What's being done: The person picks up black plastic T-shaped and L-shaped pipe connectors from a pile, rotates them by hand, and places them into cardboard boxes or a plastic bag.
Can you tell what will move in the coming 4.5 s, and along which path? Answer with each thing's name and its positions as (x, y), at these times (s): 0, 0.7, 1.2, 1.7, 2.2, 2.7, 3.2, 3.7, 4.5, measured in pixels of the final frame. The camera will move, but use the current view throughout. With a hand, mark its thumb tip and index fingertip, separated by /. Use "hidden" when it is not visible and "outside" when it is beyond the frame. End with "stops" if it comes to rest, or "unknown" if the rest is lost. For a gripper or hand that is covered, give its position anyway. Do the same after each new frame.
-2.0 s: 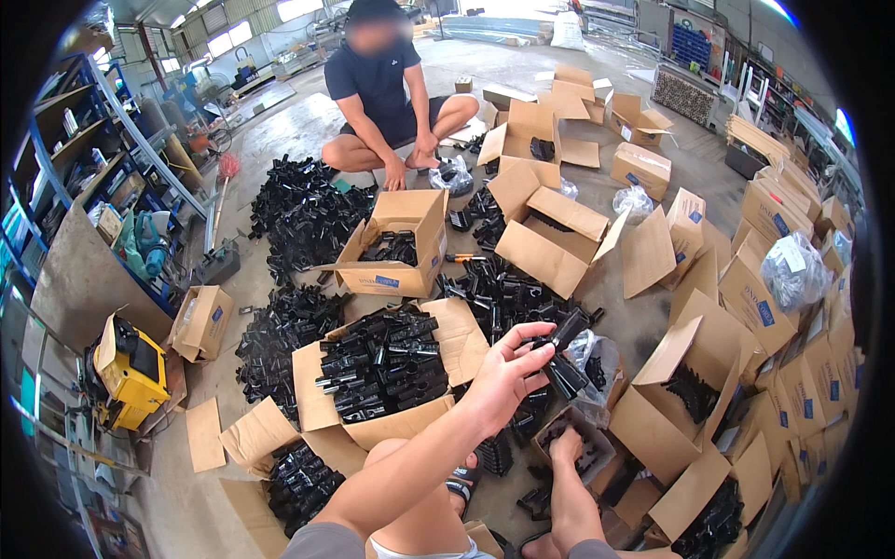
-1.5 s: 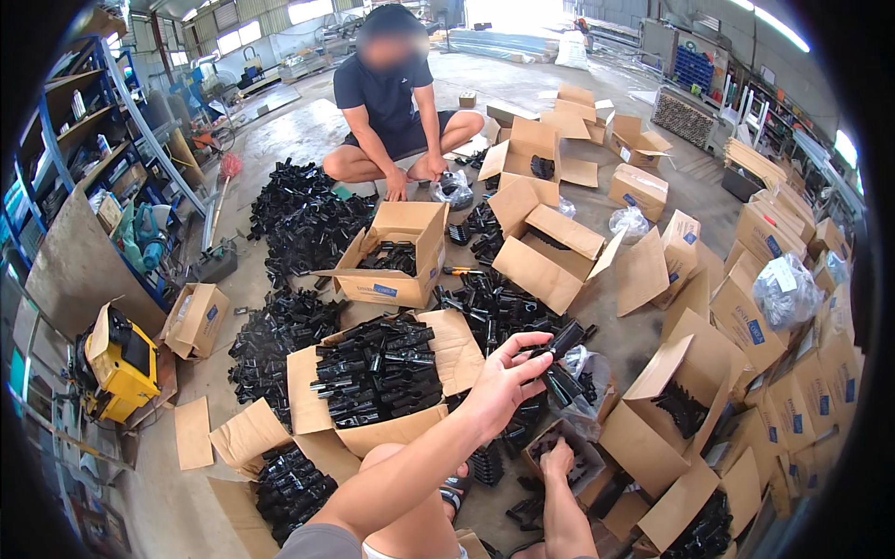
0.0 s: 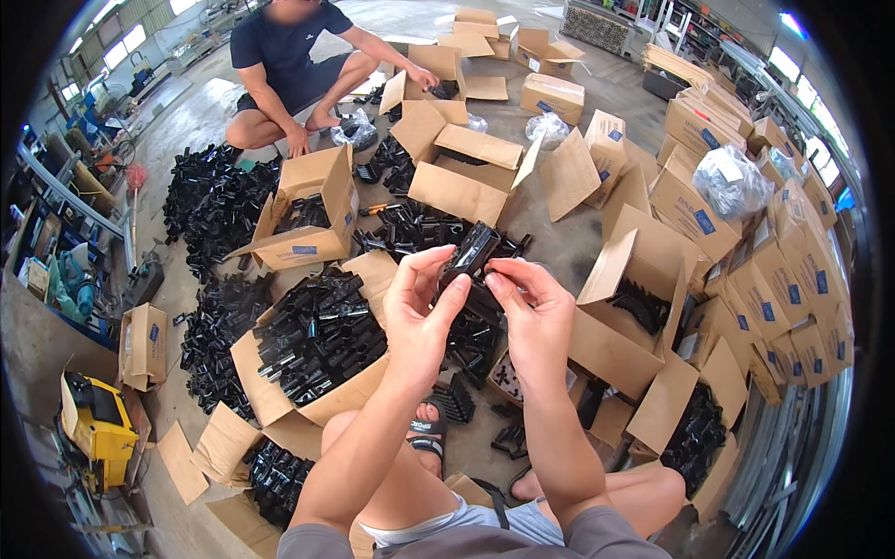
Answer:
black T-shaped pipe connector: (474, 264) (462, 263) (474, 264) (477, 265) (482, 260) (479, 261) (479, 266) (490, 290) (495, 308)
left hand: (467, 282)/(453, 252) (463, 286)/(446, 255) (474, 290)/(457, 258) (478, 290)/(462, 258) (482, 286)/(465, 251) (480, 286)/(463, 251) (479, 288)/(464, 254) (484, 299)/(474, 263) (488, 321)/(489, 292)
right hand: (493, 275)/(494, 262) (477, 280)/(480, 267) (486, 283)/(486, 274) (495, 278)/(493, 273) (497, 279)/(495, 270) (495, 276)/(494, 266) (499, 278)/(498, 260) (510, 315)/(512, 290) (532, 318)/(530, 289)

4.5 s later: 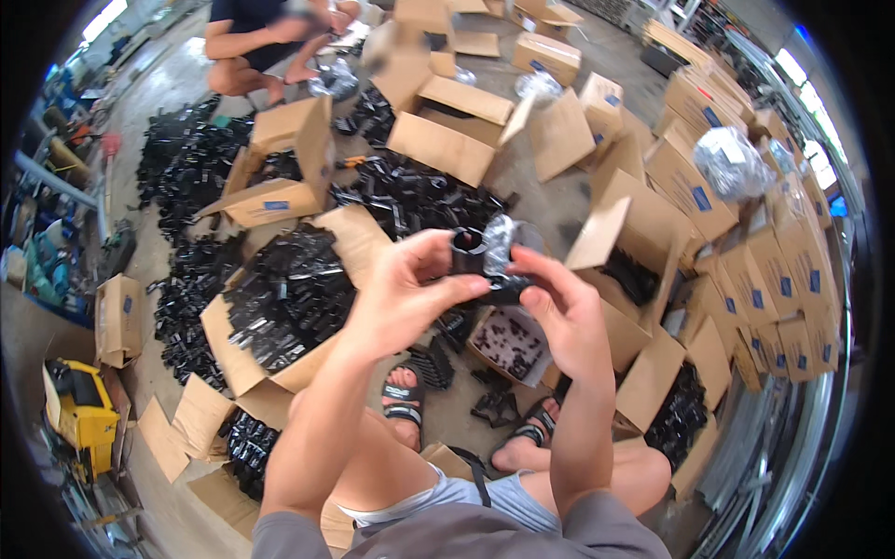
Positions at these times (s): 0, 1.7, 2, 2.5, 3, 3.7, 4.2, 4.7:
black T-shaped pipe connector: (482, 271) (460, 263) (450, 240) (465, 241) (498, 271) (496, 288) (468, 272) (461, 292)
left hand: (475, 286)/(476, 253) (447, 230)/(451, 224) (412, 221)/(427, 223) (433, 229)/(446, 220) (484, 291)/(498, 244) (481, 266)/(493, 257) (445, 240)/(455, 233) (449, 252)/(460, 249)
right hand: (525, 284)/(523, 250) (491, 301)/(494, 288) (492, 293)/(493, 273) (498, 269)/(501, 254) (525, 270)/(507, 267) (499, 277)/(517, 254) (534, 303)/(533, 305) (503, 326)/(500, 323)

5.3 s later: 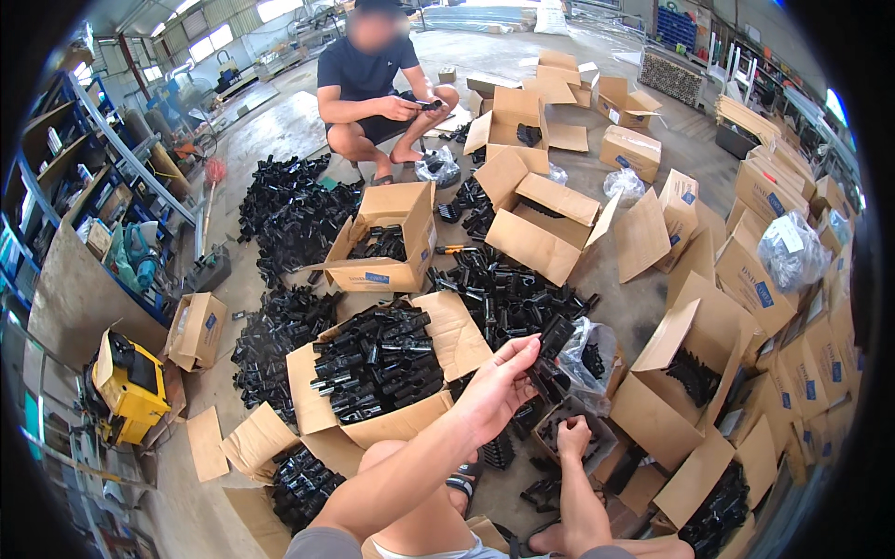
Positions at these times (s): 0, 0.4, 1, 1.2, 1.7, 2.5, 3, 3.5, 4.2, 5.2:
black T-shaped pipe connector: (552, 361) (550, 356) (566, 370) (564, 368) (561, 364) (570, 364) (566, 351) (566, 362) (568, 361) (566, 393)
left hand: (532, 342)/(542, 339) (534, 345)/(543, 330) (557, 372)/(559, 341) (558, 372)/(559, 339) (554, 371)/(554, 339) (560, 372)/(562, 341) (555, 367)/(554, 338) (554, 371)/(557, 341) (555, 372)/(558, 341) (563, 397)/(559, 354)
right hand: (565, 421)/(571, 421) (592, 389)/(595, 381) (572, 375)/(584, 362) (571, 373)/(580, 360) (571, 375)/(576, 359) (575, 375)/(578, 362) (575, 365)/(573, 354) (576, 370)/(573, 360) (578, 373)/(575, 363) (539, 417)/(551, 389)

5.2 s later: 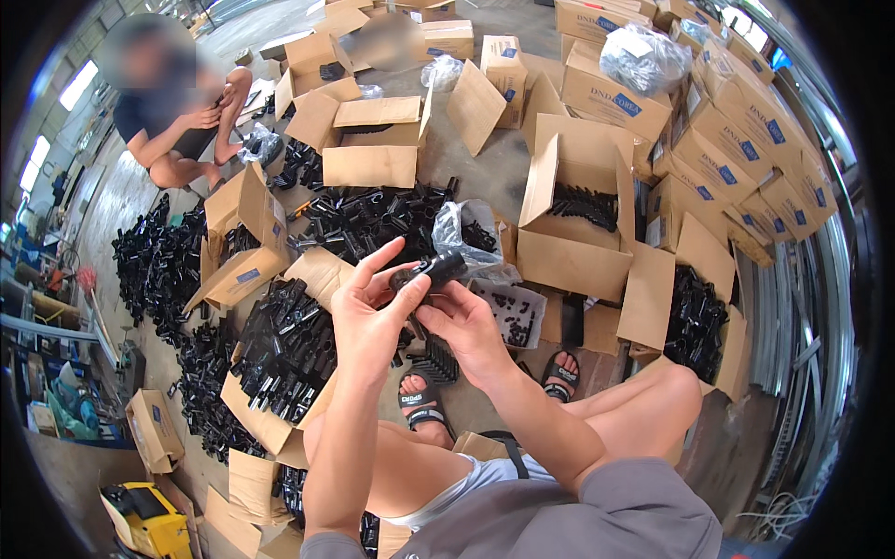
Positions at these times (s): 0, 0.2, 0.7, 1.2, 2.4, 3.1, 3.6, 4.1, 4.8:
black T-shaped pipe connector: (432, 277) (440, 275) (449, 274) (717, 297) hidden hidden hidden hidden hidden
black connector half shell: hidden hidden hidden hidden (442, 366) (458, 379) (471, 326) (445, 303) (438, 316)
black connector half shell: hidden hidden hidden hidden (511, 375) (522, 374) (507, 333) (468, 280) (464, 296)
left hand: (425, 282)/(402, 242) (425, 277)/(401, 240) (439, 285)/(411, 236) (534, 339)/(552, 307) (451, 382)/(451, 378) (463, 394)/(462, 386) (477, 339)/(476, 325) (453, 324)/(454, 289) (439, 325)/(439, 284)
right hand: (420, 315)/(421, 281) (426, 314)/(426, 288) (442, 305)/(433, 277) (715, 290)/(709, 293) (522, 350)/(519, 347) (533, 378)/(534, 377) (497, 336)/(502, 325) (472, 306)/(468, 287) (465, 300)/(464, 281)

